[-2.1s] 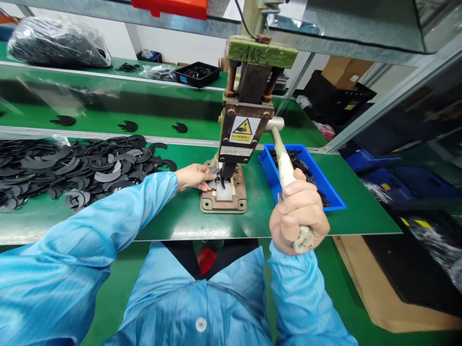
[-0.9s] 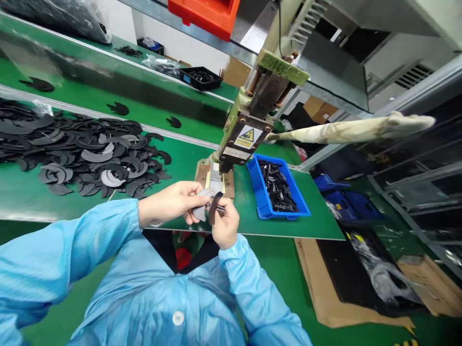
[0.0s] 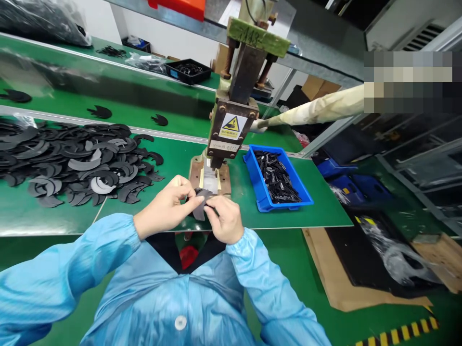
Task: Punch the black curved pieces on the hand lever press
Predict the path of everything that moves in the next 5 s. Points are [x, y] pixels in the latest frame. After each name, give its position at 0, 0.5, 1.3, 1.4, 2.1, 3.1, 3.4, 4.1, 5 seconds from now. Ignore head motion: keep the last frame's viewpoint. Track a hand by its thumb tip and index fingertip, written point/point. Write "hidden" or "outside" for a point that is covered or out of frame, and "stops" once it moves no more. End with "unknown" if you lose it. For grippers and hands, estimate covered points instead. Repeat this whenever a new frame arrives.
tape-wrapped press lever: [346, 103] [346, 103] [346, 103] [346, 103] [346, 103] [346, 103] [346, 103] [346, 103] [290, 145]
black curved pieces with clip: [201, 204] [207, 201] [194, 119] stops
narrow black plastic clip: hidden hidden hidden hidden hidden [287, 179] [228, 204] [217, 217] [213, 174]
left hand: [202, 199]/[193, 206] [203, 196]/[198, 198] [195, 147]/[191, 145] [194, 150]/[190, 147] [193, 169]/[191, 169] [192, 176]/[186, 175] [213, 208]/[216, 193] [217, 221]/[212, 221] [208, 175]/[211, 176]
right hand: [206, 210]/[203, 207] [209, 209]/[206, 204] [246, 221]/[241, 216] [253, 216]/[247, 213] [272, 189]/[275, 187] [283, 175]/[284, 177] [247, 201]/[240, 197] [220, 215]/[212, 210] unknown

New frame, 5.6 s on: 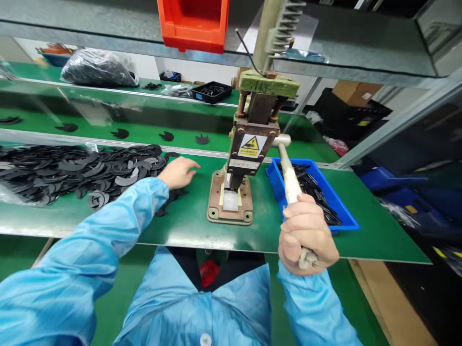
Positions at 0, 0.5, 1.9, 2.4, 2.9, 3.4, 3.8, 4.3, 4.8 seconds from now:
black curved piece: hidden [195, 175] [223, 181] [223, 188] [225, 193] hidden hidden hidden hidden
black curved piece: hidden hidden hidden hidden hidden hidden [179, 188] [197, 180] [207, 189]
left hand: [195, 174]/[200, 169] [193, 178]/[192, 172] [227, 183]/[222, 184] [231, 186]/[221, 187] [233, 189]/[227, 188] [211, 199]/[212, 201] [174, 189]/[183, 185] [196, 186]/[192, 183] [208, 194]/[202, 191]

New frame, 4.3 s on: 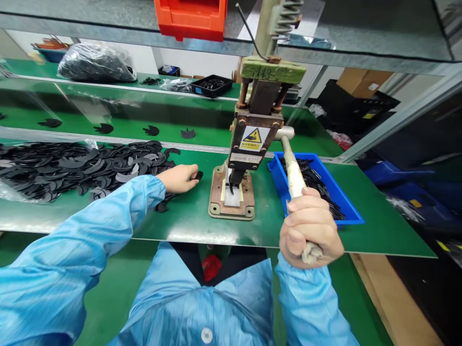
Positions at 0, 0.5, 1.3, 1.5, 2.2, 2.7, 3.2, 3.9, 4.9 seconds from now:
tape-wrapped press lever: [295, 179] [295, 179] [295, 179] [295, 178] [295, 179] [295, 177] [388, 102] [400, 107] [400, 107]
narrow black plastic clip: [231, 186] [231, 186] [231, 186] [231, 186] [231, 186] [231, 186] [231, 187] [233, 219] [222, 226]
black curved piece: [198, 176] [209, 184] [214, 184] [221, 180] [223, 180] [221, 180] [218, 184] [207, 217] [207, 234]
left hand: [197, 181]/[193, 179] [209, 190]/[204, 186] [214, 176]/[209, 181] [222, 185]/[219, 185] [228, 183]/[223, 184] [232, 185]/[223, 186] [232, 183]/[222, 186] [228, 213]/[225, 217] [220, 217]/[213, 212]
right hand: [291, 228]/[292, 234] [291, 229]/[291, 234] [291, 230]/[291, 234] [291, 230]/[291, 234] [291, 230]/[292, 234] [293, 229]/[291, 234] [402, 105]/[454, 18] [223, 216]/[228, 216] [225, 232]/[222, 228]

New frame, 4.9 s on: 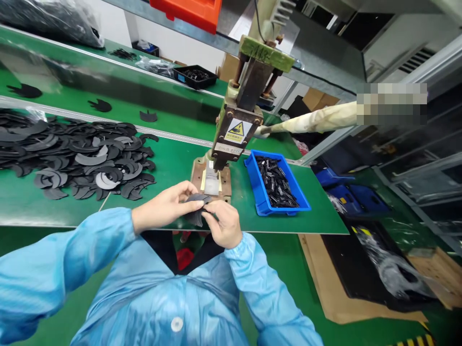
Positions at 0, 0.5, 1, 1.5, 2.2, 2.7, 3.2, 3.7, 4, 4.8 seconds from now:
tape-wrapped press lever: [339, 115] [339, 115] [339, 115] [339, 115] [339, 115] [339, 115] [339, 115] [339, 115] [339, 115] [287, 158]
narrow black plastic clip: [204, 209] [211, 208] [197, 189] hidden hidden hidden hidden hidden hidden hidden
black curved piece: [196, 207] [216, 203] [199, 184] [202, 128] [198, 125] stops
narrow black plastic clip: hidden hidden hidden hidden hidden [286, 173] [217, 211] [217, 211] [218, 205] [214, 172]
left hand: [203, 200]/[195, 196] [212, 203]/[195, 208] [196, 182]/[191, 189] [197, 136]/[196, 139] [199, 172]/[192, 168] [190, 185]/[185, 179] [210, 222]/[215, 214] [208, 223]/[213, 216] [205, 215]/[210, 210] [206, 175]/[212, 176]
right hand: [206, 215]/[203, 211] [211, 214]/[208, 212] [221, 213]/[221, 203] [241, 229]/[238, 225] [269, 196]/[270, 192] [283, 177]/[283, 175] [221, 210]/[217, 214] [220, 212]/[215, 214] [220, 208]/[216, 210] [288, 169]/[286, 178]

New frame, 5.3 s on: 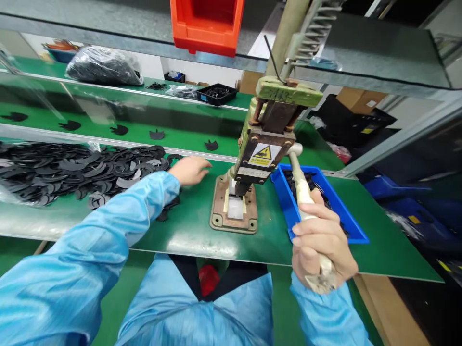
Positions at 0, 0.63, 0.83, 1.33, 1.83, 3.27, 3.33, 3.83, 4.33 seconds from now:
black curved piece: [175, 157] [189, 157] [204, 171] [209, 184] [228, 193] hidden hidden hidden hidden
black curved piece: hidden hidden hidden hidden hidden [170, 202] [170, 202] [166, 209] [188, 197]
left hand: [206, 171]/[210, 167] [185, 160]/[188, 157] [197, 170]/[203, 169] [216, 185]/[209, 184] [234, 196]/[222, 195] [181, 220]/[182, 216] [168, 216]/[168, 211] [170, 210]/[162, 207] [184, 202]/[190, 196]

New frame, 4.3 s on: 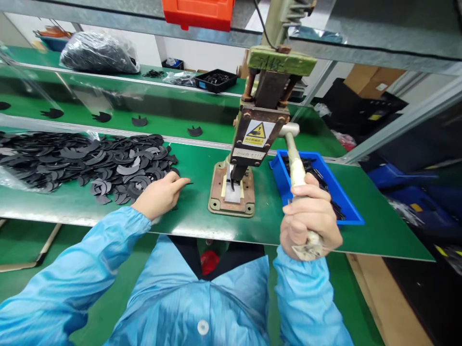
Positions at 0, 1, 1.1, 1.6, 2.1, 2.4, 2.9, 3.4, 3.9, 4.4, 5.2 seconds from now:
tape-wrapped press lever: [297, 173] [296, 172] [295, 172] [294, 171] [425, 97] stops
narrow black plastic clip: [232, 184] [232, 184] [232, 184] [232, 184] [220, 189] [220, 213] [217, 221] [220, 221] hidden hidden hidden
black curved piece: [186, 183] [224, 177] [223, 177] [223, 177] [212, 187] [212, 204] [209, 214] [214, 218] [201, 168] [225, 137] [225, 137]
left hand: [183, 188]/[188, 182] [230, 178]/[221, 180] [230, 179]/[221, 180] [231, 180]/[218, 181] [223, 184]/[213, 190] [221, 204]/[211, 210] [223, 209]/[209, 213] [219, 213]/[212, 206] [208, 161]/[199, 163] unknown
right hand: [294, 220]/[290, 223] [294, 221]/[289, 223] [296, 221]/[290, 224] [298, 220]/[290, 224] [284, 175]/[299, 158] [222, 211]/[223, 206] [223, 219]/[221, 215] [224, 224]/[221, 220] [248, 232]/[243, 221] [311, 216]/[305, 211] [293, 185]/[298, 184]

